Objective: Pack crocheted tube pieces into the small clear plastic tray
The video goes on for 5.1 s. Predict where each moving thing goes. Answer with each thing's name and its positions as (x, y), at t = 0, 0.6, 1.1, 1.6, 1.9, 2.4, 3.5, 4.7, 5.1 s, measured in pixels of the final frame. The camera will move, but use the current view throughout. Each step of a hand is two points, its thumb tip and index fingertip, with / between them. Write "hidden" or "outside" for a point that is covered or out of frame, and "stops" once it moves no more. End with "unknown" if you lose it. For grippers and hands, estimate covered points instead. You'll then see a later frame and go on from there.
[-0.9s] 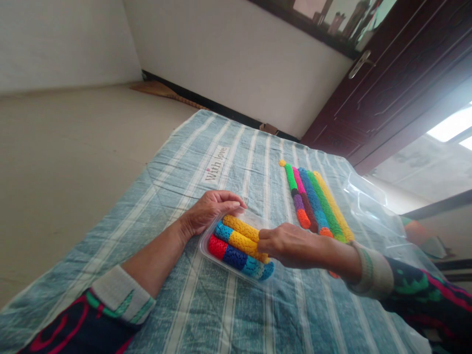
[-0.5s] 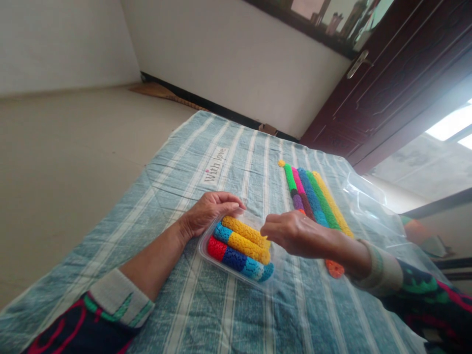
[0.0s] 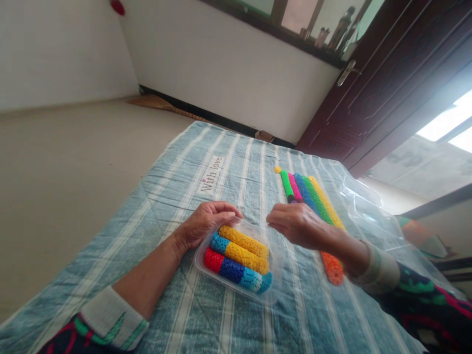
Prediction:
small yellow crocheted piece: (277, 169) (277, 169) (277, 169) (274, 169) (272, 177) (267, 202) hidden hidden hidden
right hand: (272, 221)/(275, 231) (290, 190)/(288, 193) (278, 172)/(281, 168) (272, 170)/(275, 166) unknown

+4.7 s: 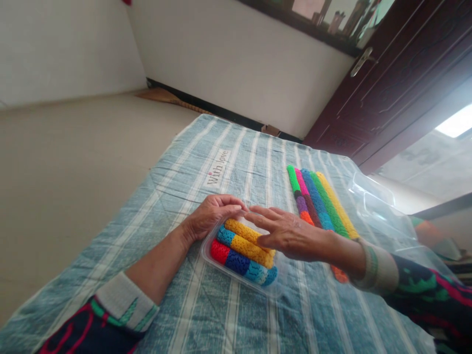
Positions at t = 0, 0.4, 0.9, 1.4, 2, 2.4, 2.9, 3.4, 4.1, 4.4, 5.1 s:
right hand: (263, 240)/(261, 246) (272, 250)/(270, 255) (253, 306)/(246, 269) (213, 329)/(223, 265) (197, 317)/(212, 259) (194, 309)/(214, 259) (196, 304)/(216, 257) unknown

